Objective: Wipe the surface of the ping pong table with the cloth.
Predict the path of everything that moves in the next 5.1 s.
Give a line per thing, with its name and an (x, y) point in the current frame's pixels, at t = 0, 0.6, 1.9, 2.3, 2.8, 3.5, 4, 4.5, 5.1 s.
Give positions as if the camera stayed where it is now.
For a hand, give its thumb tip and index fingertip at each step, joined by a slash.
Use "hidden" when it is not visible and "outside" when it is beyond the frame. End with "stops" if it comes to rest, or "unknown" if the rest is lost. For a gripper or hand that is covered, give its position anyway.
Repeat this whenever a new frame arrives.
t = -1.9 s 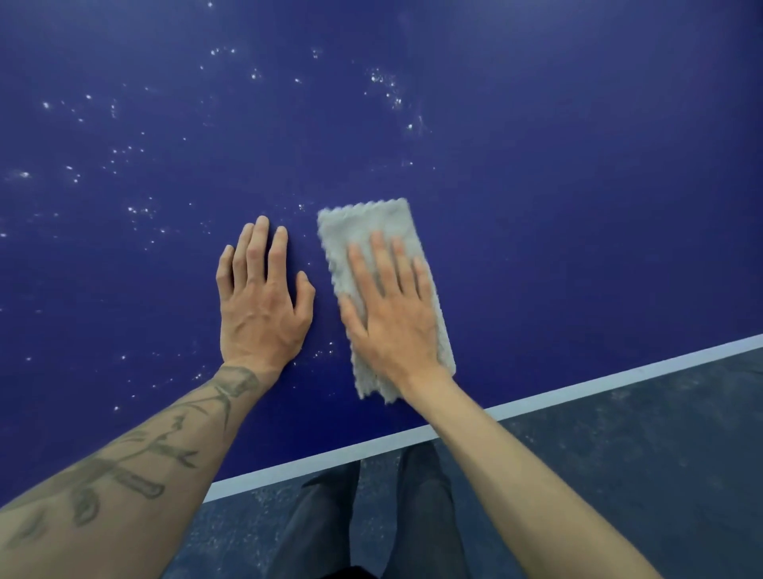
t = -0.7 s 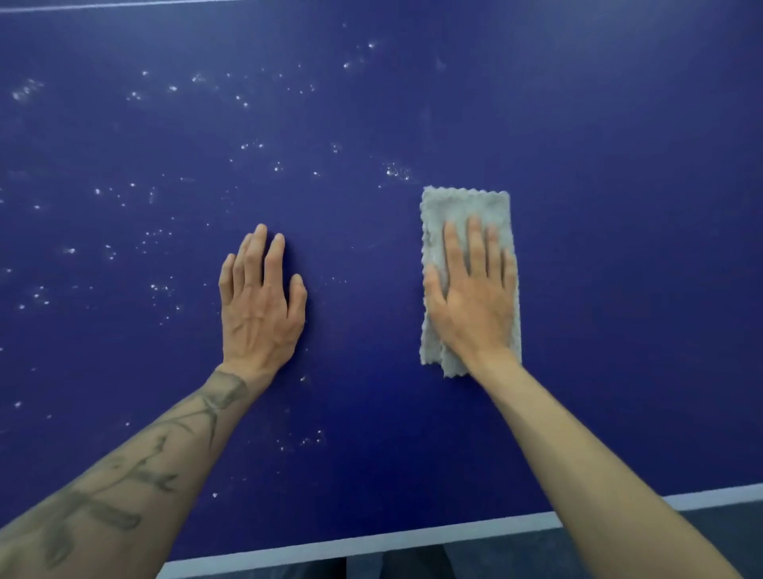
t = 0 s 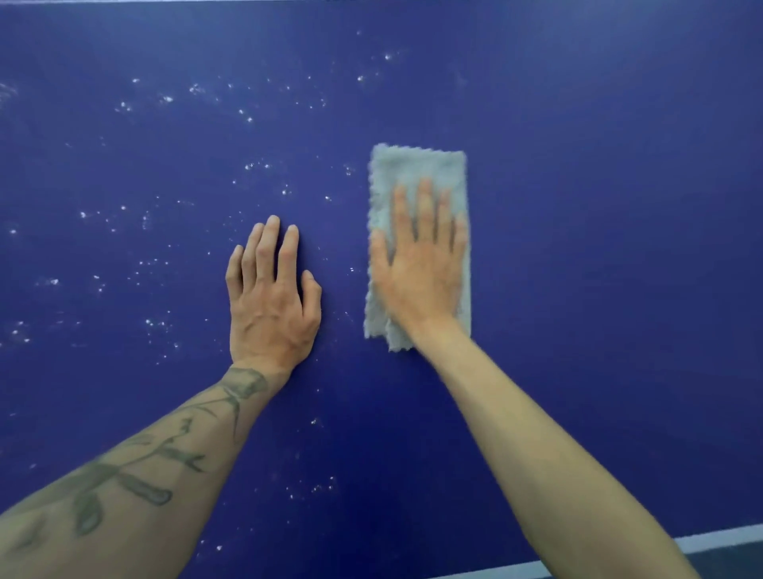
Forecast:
light gray cloth with scalloped edges: (418, 246) (387, 266) (422, 134) (425, 162) (352, 150) (330, 122) (325, 181) (322, 201) (305, 288)
left hand: (299, 271)/(282, 227) (300, 269)/(281, 225) (298, 273)/(281, 229) (251, 263)/(226, 223) (252, 265)/(228, 223) (251, 267)/(228, 224) (231, 299)/(205, 256) stops
right hand: (384, 232)/(410, 184) (352, 266)/(359, 212) (386, 120)/(414, 71) (390, 152)/(411, 100) (313, 153)/(312, 96) (287, 111)/(307, 57) (282, 167)/(305, 113) (282, 188)/(306, 136) (269, 289)/(274, 233)

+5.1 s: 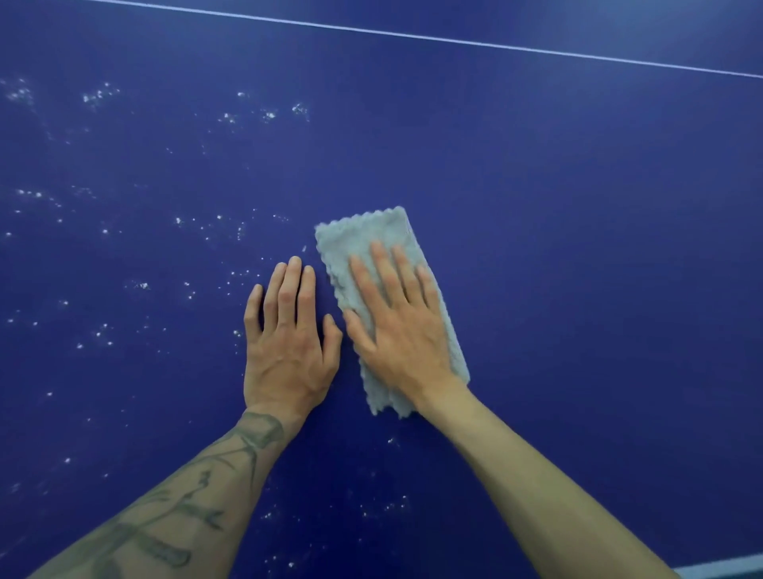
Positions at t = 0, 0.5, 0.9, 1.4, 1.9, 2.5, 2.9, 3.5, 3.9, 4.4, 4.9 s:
light gray cloth with scalloped edges: (391, 309) (406, 351) (382, 339) (383, 343) (373, 385) (397, 465) (392, 471) (415, 542) (380, 541) (345, 543) (235, 570)
left hand: (321, 314)/(296, 268) (314, 314)/(299, 270) (287, 388)/(266, 343) (288, 397)/(267, 350) (287, 397)/(268, 349) (289, 400)/(270, 352) (288, 424)/(269, 377) (270, 483)/(254, 436) (271, 483)/(254, 436) (262, 497)/(253, 444) (104, 471)/(92, 417)
right hand: (355, 308)/(366, 254) (369, 348)/(383, 295) (343, 333)/(359, 279) (348, 335)/(367, 282) (338, 376)/(356, 323) (361, 463)/(370, 409) (354, 467)/(368, 412) (376, 537)/(388, 481) (341, 535)/(355, 480) (309, 532)/(332, 480) (195, 558)/(218, 503)

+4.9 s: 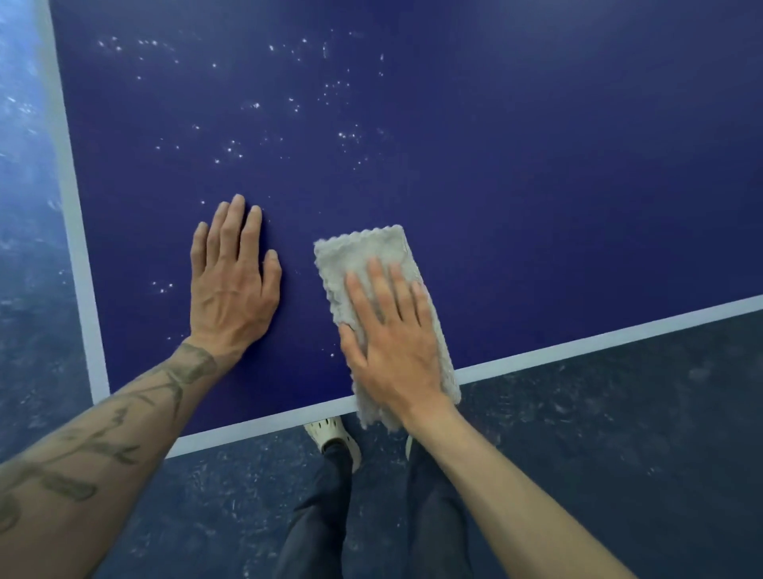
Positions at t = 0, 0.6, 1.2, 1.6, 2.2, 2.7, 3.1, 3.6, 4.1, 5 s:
light gray cloth with scalloped edges: (386, 325) (414, 318) (432, 263) (417, 269) (428, 198) (422, 152) (414, 153) (399, 129) (379, 116) (315, 58)
left hand: (265, 248)/(245, 206) (263, 248)/(246, 206) (259, 249)/(245, 207) (260, 250)/(245, 207) (261, 250)/(248, 208) (252, 212)/(237, 171) (240, 123)/(213, 87) stops
right hand: (349, 323)/(360, 269) (378, 313)/(395, 261) (400, 250)/(428, 203) (381, 259)/(401, 209) (398, 187)/(424, 141) (392, 143)/(412, 94) (378, 149)/(388, 97) (363, 126)/(377, 76) (344, 114)/(353, 64) (279, 58)/(279, 9)

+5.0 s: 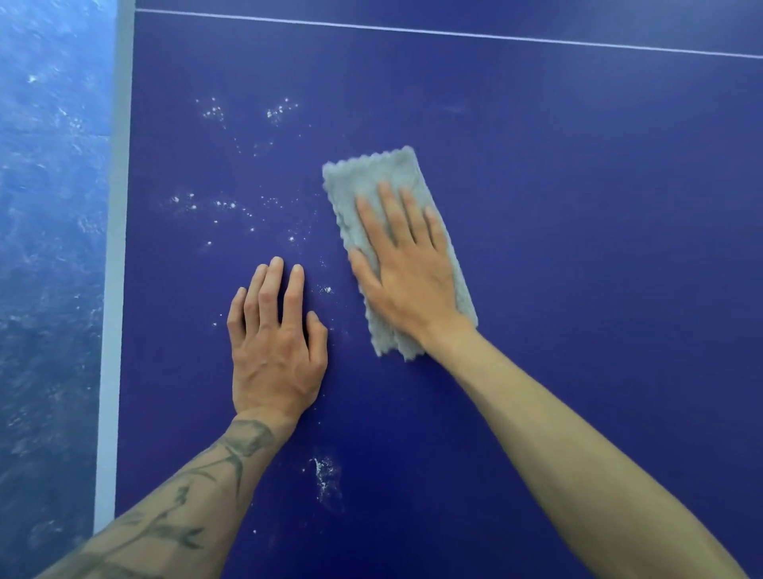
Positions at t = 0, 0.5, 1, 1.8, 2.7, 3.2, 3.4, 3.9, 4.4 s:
light gray cloth with scalloped edges: (398, 251) (391, 202) (389, 237) (383, 136) (373, 175) (390, 218) (318, 265) (318, 285) (293, 342)
left hand: (303, 311)/(284, 266) (302, 311)/(283, 266) (300, 311)/(283, 266) (232, 307)/(210, 260) (233, 308)/(210, 261) (233, 307)/(208, 260) (232, 306)/(207, 260) (227, 306)/(208, 261) (199, 377)/(181, 330)
right hand: (361, 247)/(371, 193) (352, 196)/(364, 143) (351, 233)/(362, 177) (345, 122)/(376, 72) (335, 165)/(352, 111) (356, 206)/(381, 154) (281, 262)/(290, 205) (279, 281)/(291, 225) (251, 341)/(261, 282)

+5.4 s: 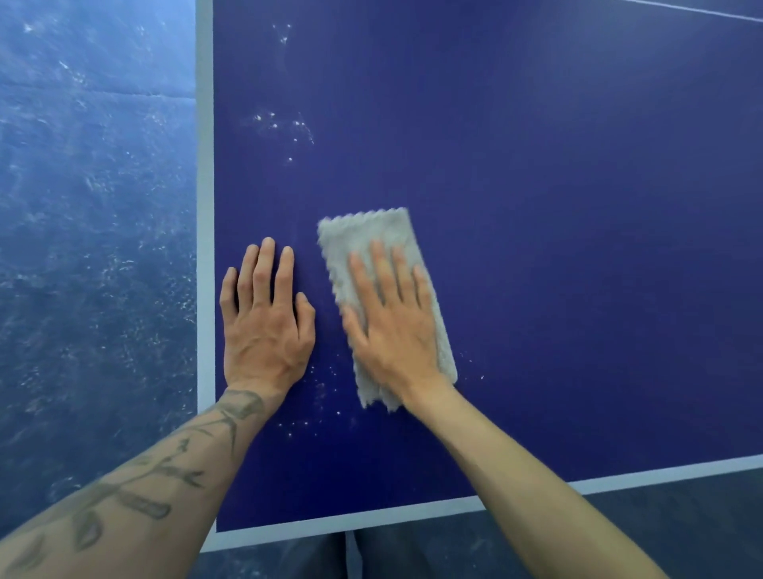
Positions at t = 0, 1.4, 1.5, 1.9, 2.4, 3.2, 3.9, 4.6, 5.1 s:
light gray cloth with scalloped edges: (386, 307) (450, 339) (401, 376) (425, 379) (436, 410) (428, 426) (340, 368) (328, 402) (331, 298)
left hand: (292, 292)/(275, 247) (294, 366)/(280, 321) (294, 366)/(280, 321) (294, 366)/(279, 322) (296, 369)/(280, 322) (287, 366)/(274, 322) (231, 315)/(224, 274) (226, 313)/(224, 272) (225, 306)/(225, 272)
right hand: (353, 302)/(364, 249) (416, 327)/(445, 282) (367, 371)/(383, 319) (388, 370)/(411, 321) (402, 397)/(428, 350) (396, 409)/(422, 362) (308, 353)/(342, 309) (296, 388)/(315, 337) (296, 290)/(307, 237)

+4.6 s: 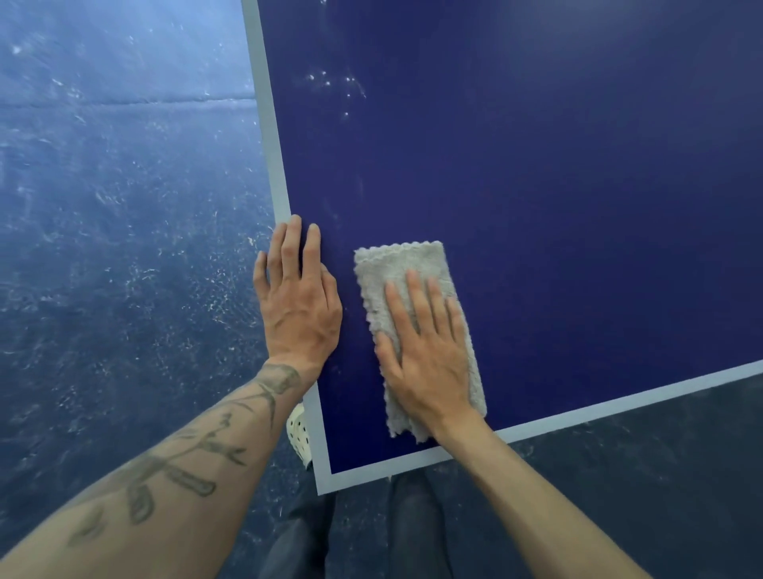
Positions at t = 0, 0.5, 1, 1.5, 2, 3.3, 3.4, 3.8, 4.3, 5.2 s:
light gray cloth with scalloped edges: (418, 339) (406, 242) (376, 129) (328, 82) (353, 90) (354, 125) (357, 169) (328, 136) (395, 222) (357, 242)
left hand: (313, 265)/(305, 227) (312, 258)/(305, 227) (305, 204)/(279, 172) (308, 209)/(280, 175) (308, 206)/(282, 174) (306, 207)/(278, 173) (306, 207)/(276, 172) (298, 222)/(268, 188) (310, 308)/(284, 272) (304, 309)/(281, 275)
right hand: (384, 332)/(397, 280) (372, 238)/(376, 187) (342, 127)/(333, 77) (293, 94)/(264, 53) (326, 108)/(292, 71) (319, 125)/(311, 73) (326, 179)/(303, 136) (295, 146)/(271, 101) (367, 233)/(346, 185) (325, 259)/(298, 219)

